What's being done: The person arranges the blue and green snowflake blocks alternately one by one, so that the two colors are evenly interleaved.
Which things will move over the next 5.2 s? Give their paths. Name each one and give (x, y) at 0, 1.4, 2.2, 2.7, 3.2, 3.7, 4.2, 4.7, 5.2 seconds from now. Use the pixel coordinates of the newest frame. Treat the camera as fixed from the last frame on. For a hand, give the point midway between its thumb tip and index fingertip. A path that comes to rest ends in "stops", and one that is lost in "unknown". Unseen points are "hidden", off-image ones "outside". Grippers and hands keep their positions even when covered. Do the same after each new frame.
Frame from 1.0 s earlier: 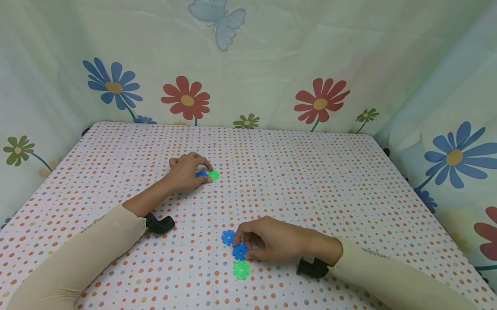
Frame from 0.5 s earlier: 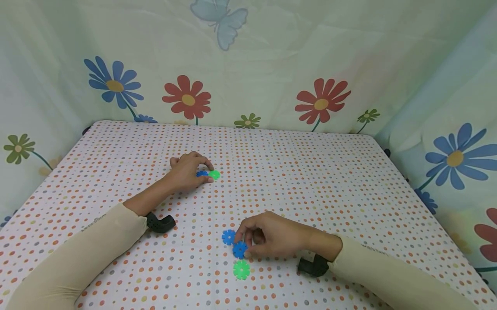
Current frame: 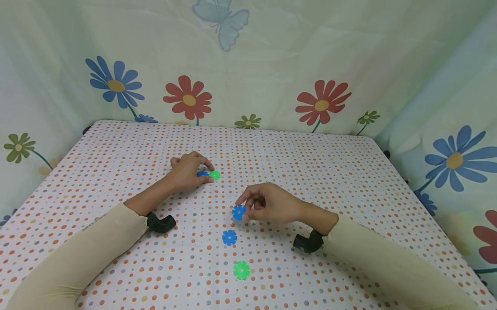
blue snowflake block: (239, 212) (227, 174) (228, 185) (228, 185) (228, 184) (227, 184) (228, 176) stops
right hand: (252, 212) (239, 173) (239, 179) (238, 185) (239, 185) (237, 183) (239, 175) stops

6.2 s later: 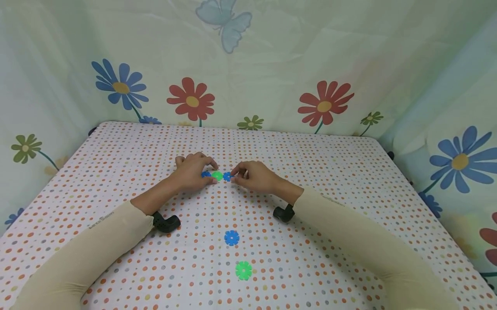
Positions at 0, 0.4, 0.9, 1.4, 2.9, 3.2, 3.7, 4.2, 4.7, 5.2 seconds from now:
green snowflake block: (244, 270) (244, 270) (244, 270) (244, 270) (245, 274) (244, 276) (244, 274) (252, 230) (254, 183) (245, 174)
right hand: (241, 179) (239, 208) (251, 264) (253, 275) (254, 277) (254, 280) (254, 277) (261, 233) (265, 184) (256, 173)

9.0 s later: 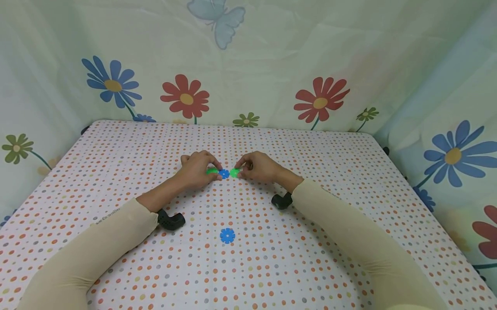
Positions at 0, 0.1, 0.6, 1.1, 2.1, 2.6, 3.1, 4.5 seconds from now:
right hand: (247, 172) (247, 172) (247, 172) (247, 172) (235, 222) (235, 240) (236, 240) (241, 236)

